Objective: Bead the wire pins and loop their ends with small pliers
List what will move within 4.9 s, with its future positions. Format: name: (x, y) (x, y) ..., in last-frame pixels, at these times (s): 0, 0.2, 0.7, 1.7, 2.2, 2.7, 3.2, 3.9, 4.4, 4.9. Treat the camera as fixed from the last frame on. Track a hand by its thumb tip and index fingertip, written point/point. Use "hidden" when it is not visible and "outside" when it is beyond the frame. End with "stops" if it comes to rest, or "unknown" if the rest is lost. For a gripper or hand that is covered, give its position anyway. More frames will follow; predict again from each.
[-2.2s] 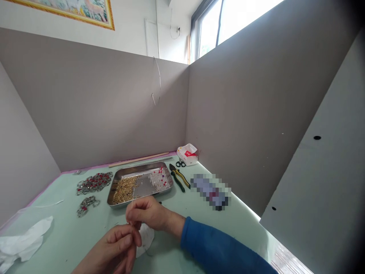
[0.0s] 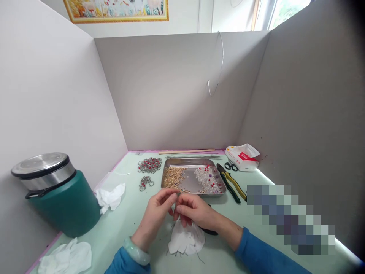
small black-handled pliers: (204, 227) (204, 227) (197, 218) (210, 233) (204, 208) (193, 200) (193, 201) (193, 208) stops
thin wire pin: (177, 198) (176, 199) (182, 208) (187, 206) (189, 206) (186, 206) (183, 207) stops
left hand: (178, 194)/(179, 192) (175, 194)/(179, 193) (176, 197)/(179, 201) (183, 207)/(186, 209) (187, 205)/(190, 209) (188, 203)/(188, 208) (182, 201)/(185, 203) (183, 202)/(181, 205) stops
right hand: (176, 208)/(179, 212) (174, 212)/(177, 216) (192, 219)/(196, 213) (210, 243)/(210, 225) (200, 211)/(208, 217) (191, 200)/(184, 201) (192, 201)/(198, 214) (193, 212)/(198, 217) stops

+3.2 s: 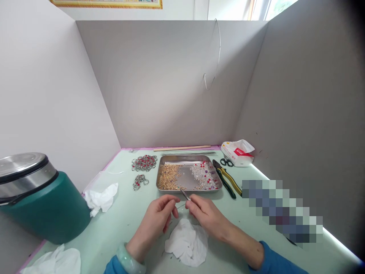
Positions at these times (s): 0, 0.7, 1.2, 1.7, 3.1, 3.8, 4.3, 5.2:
small black-handled pliers: (189, 200) (189, 206) (189, 207) (190, 208) (188, 206) (188, 203) (188, 204) (188, 206)
right hand: (188, 200)/(194, 213) (189, 210)/(194, 216) (189, 210)/(193, 216) (189, 211)/(194, 218) (189, 209)/(196, 221) (190, 207)/(197, 220) (191, 209)/(195, 213) (190, 210)/(194, 216)

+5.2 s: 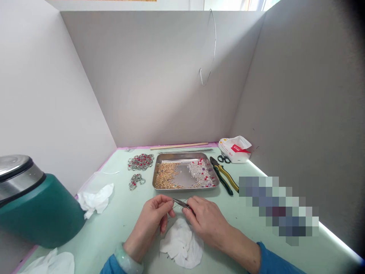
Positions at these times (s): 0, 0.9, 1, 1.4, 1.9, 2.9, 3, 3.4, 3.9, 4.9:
right hand: (186, 208)/(191, 214) (186, 213)/(191, 226) (186, 210)/(192, 223) (186, 209)/(197, 220) (187, 208)/(193, 217) (187, 209)/(191, 213) (187, 209)/(191, 213) (187, 209)/(194, 221) (188, 208)/(195, 218) (187, 211)/(192, 219)

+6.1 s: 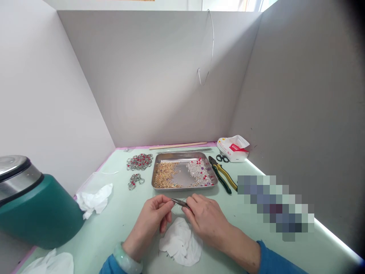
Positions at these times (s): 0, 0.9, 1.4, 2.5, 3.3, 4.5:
small black-handled pliers: (182, 203) (182, 204) (182, 206) (191, 203) (184, 203) (185, 203)
left hand: (174, 201)/(173, 208) (175, 200)/(173, 207) (175, 202)/(173, 209) (173, 199)/(175, 201) (175, 200)/(175, 207) (176, 202)/(177, 208)
right hand: (186, 208)/(190, 213) (186, 208)/(191, 217) (185, 209)/(193, 221) (193, 205)/(200, 212) (187, 208)/(193, 216) (188, 206)/(195, 216)

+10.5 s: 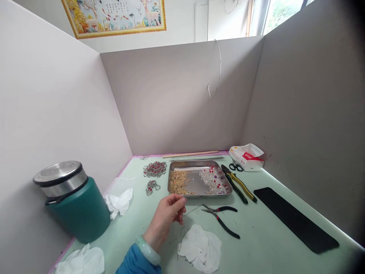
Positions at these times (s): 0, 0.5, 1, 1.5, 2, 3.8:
thin wire pin: (189, 211) (193, 205) (194, 206) (194, 210) (196, 210) (199, 211)
left hand: (187, 198)/(185, 203) (190, 197)/(188, 204) (185, 196)/(184, 200) (196, 205)/(197, 206) (197, 211)/(195, 217) (198, 215)/(196, 217)

